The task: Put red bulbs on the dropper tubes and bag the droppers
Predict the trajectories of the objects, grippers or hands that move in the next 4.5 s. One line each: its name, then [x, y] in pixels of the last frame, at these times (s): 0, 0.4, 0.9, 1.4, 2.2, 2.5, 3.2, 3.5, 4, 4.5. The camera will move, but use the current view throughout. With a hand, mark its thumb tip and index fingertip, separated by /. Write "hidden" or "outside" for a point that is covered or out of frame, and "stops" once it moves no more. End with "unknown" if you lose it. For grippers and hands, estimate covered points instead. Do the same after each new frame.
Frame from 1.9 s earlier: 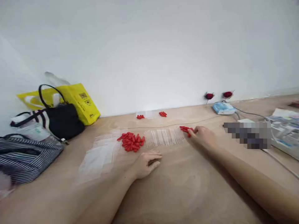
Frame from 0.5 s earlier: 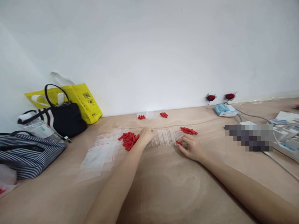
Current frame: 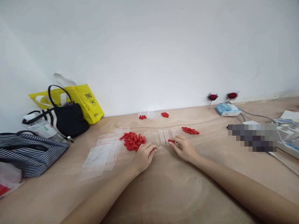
red rubber bulb: [171, 141] [170, 148] [170, 150] [170, 151] [171, 151] [172, 152] [170, 150] stops
clear glass dropper tube: [159, 147] [161, 149] [163, 149] [163, 151] [163, 151] [163, 153] [162, 150] stops
right hand: [171, 143]/[169, 143] [170, 151]/[166, 149] [168, 152]/[164, 149] [167, 153]/[165, 153] [167, 153]/[163, 152] [167, 155]/[163, 154] [166, 151]/[163, 153] [169, 147]/[163, 145] [169, 149]/[164, 147] [168, 151]/[164, 150]

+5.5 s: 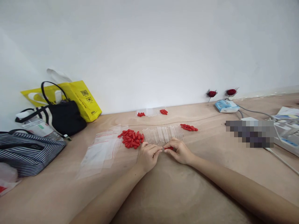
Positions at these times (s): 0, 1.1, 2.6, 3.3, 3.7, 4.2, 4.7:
red rubber bulb: [170, 148] [170, 147] [181, 125] stops
clear glass dropper tube: [162, 149] [162, 148] [186, 133] stops
red rubber bulb: hidden hidden hidden [186, 125] [183, 128] [170, 147] [170, 148]
clear glass dropper tube: hidden hidden hidden [154, 135] [155, 135] [152, 150] [160, 150]
left hand: [161, 149]/[163, 151] [159, 149]/[160, 151] [162, 151]/[163, 152] [158, 138]/[154, 138] [157, 138]/[154, 141] [146, 151]/[147, 154] [157, 154]/[157, 151]
right hand: [165, 150]/[164, 151] [166, 150]/[167, 150] [179, 127]/[184, 129] [183, 123]/[185, 124] [181, 130]/[180, 129] [173, 151]/[170, 148] [169, 151]/[167, 147]

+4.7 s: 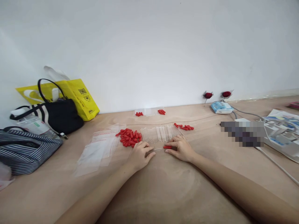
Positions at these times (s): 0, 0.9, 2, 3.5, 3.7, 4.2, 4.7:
right hand: [166, 151]/[164, 146] [165, 149]/[163, 149] [163, 151]/[163, 152] [163, 148]/[164, 149] [163, 149]/[164, 150] [163, 152]/[162, 152] [162, 152]/[161, 152]

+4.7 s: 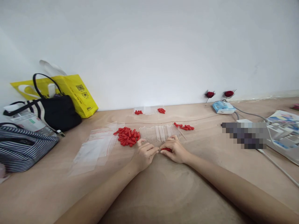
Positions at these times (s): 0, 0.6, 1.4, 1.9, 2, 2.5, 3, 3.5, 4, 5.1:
red rubber bulb: [166, 149] [168, 136] [181, 128] stops
clear glass dropper tube: [159, 150] [159, 143] [187, 139] [188, 136] stops
red rubber bulb: hidden hidden hidden hidden hidden [179, 121] [177, 132] [174, 147] [172, 148] [169, 146]
clear glass dropper tube: hidden hidden hidden hidden hidden hidden hidden hidden [154, 134] [158, 146]
left hand: [157, 150]/[159, 151] [155, 147]/[157, 148] [156, 149]/[157, 149] [156, 150]/[158, 151] [156, 150]/[158, 151] [157, 150]/[158, 151] [154, 148]/[156, 149] [149, 134]/[146, 132] [159, 131]/[154, 132] [152, 148]/[156, 147]
right hand: [160, 152]/[160, 152] [164, 145]/[165, 138] [181, 131]/[183, 134] [182, 124]/[181, 123] [178, 124]/[178, 123] [179, 124]/[179, 124] unknown

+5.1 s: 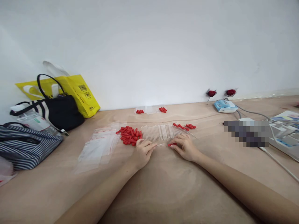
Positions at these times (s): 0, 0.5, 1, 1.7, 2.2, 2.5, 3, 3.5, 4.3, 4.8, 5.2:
red rubber bulb: [171, 144] [169, 146] [169, 148] [168, 147] [166, 149] [166, 148] [168, 147] [178, 126] [185, 126] [184, 124] [184, 124]
clear glass dropper tube: [160, 145] [160, 147] [161, 149] [162, 147] [161, 149] [161, 149] [161, 147] [171, 141] [193, 135] stops
left hand: [154, 147]/[158, 146] [154, 148]/[158, 147] [156, 150]/[160, 150] [158, 149]/[161, 147] [159, 150]/[162, 150] [158, 149]/[161, 151] [158, 149]/[161, 150] [159, 149]/[162, 144] [159, 149]/[161, 151] stops
right hand: [171, 146]/[169, 147] [167, 147]/[166, 148] [166, 150]/[166, 151] [166, 148]/[165, 149] [166, 151]/[163, 149] [165, 151]/[163, 150] [165, 151]/[165, 146] [175, 128]/[176, 122] [185, 123]/[184, 123] [190, 130]/[189, 131] [194, 128]/[196, 130]

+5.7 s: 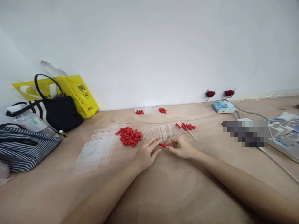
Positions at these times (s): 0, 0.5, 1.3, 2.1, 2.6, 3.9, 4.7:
red rubber bulb: [163, 145] [161, 149] [160, 149] [156, 151] [157, 149] [155, 146] [158, 151]
clear glass dropper tube: hidden [180, 133] [180, 133] [179, 132] [168, 149] [164, 146] [164, 151]
left hand: [159, 149]/[162, 142] [160, 150]/[162, 150] [159, 150]/[161, 150] [158, 152]/[161, 149] [156, 155]/[159, 147] [156, 148]/[158, 147] [159, 151]/[160, 154]
right hand: [167, 146]/[168, 148] [185, 131]/[188, 133] [181, 130]/[184, 132] [178, 129]/[179, 133] [176, 149]/[175, 149] [172, 149]/[166, 148] [172, 151]/[166, 152]

